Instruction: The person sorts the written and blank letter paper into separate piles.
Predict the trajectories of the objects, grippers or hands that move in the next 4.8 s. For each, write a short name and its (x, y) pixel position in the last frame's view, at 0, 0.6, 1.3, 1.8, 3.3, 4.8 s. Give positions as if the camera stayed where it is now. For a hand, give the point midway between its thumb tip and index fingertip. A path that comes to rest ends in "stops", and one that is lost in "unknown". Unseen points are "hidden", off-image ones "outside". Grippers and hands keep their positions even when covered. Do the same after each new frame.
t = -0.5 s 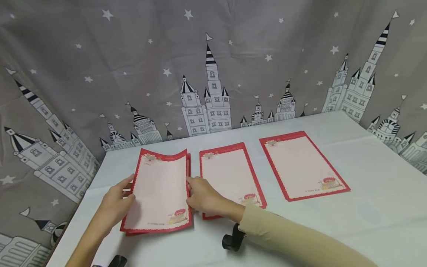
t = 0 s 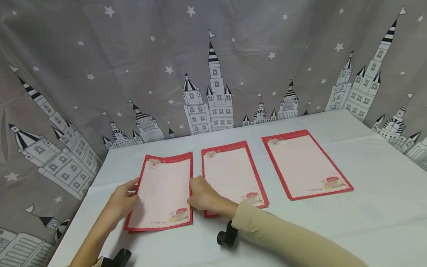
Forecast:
left hand: (130, 186) (132, 191) (134, 193) (134, 195) (198, 184) (206, 179)
right hand: (181, 197) (183, 198) (182, 199) (183, 200) (246, 176) (246, 164)

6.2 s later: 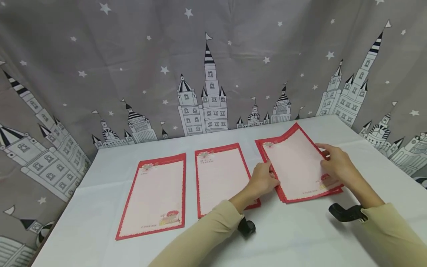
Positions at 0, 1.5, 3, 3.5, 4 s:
left hand: (269, 178) (267, 181) (193, 184) (195, 187) (194, 183)

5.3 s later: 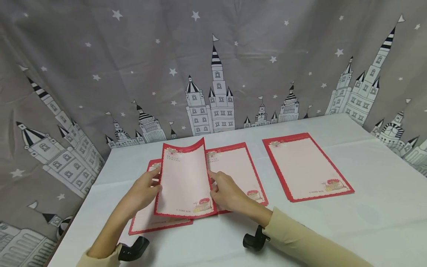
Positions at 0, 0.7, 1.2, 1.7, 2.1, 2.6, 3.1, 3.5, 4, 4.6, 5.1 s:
red-bordered letter paper with writing: (185, 180) (168, 186) stops
left hand: (155, 176) (131, 182) (133, 187) unknown
right hand: (202, 181) (183, 196) (183, 197) (183, 200) (183, 202) (202, 180) (246, 167) (247, 173) (244, 173) (239, 167) (235, 164)

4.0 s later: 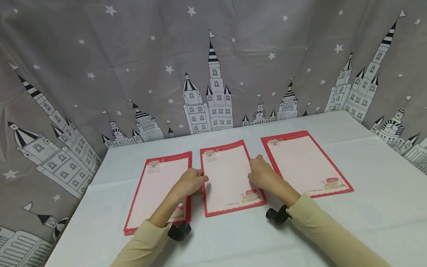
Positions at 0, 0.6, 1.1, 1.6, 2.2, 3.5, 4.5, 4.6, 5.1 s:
red-bordered letter paper with writing: (230, 177) (227, 177) (223, 176) (195, 181) (161, 188) (162, 192) stops
left hand: (199, 180) (196, 177) (194, 174) (164, 174) (130, 180) (133, 195) unknown
right hand: (242, 172) (237, 167) (232, 163) (213, 173) (182, 183) (181, 194) (193, 180) (205, 175) (245, 175)

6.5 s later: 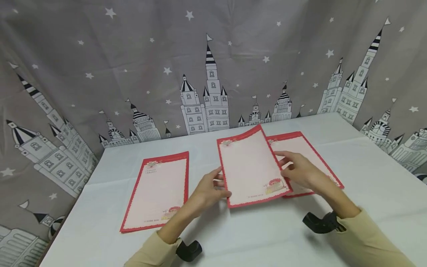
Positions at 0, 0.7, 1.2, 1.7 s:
blank red-bordered letter paper: (251, 167) (300, 162) (298, 166) (300, 166)
left hand: (220, 180) (275, 182) stops

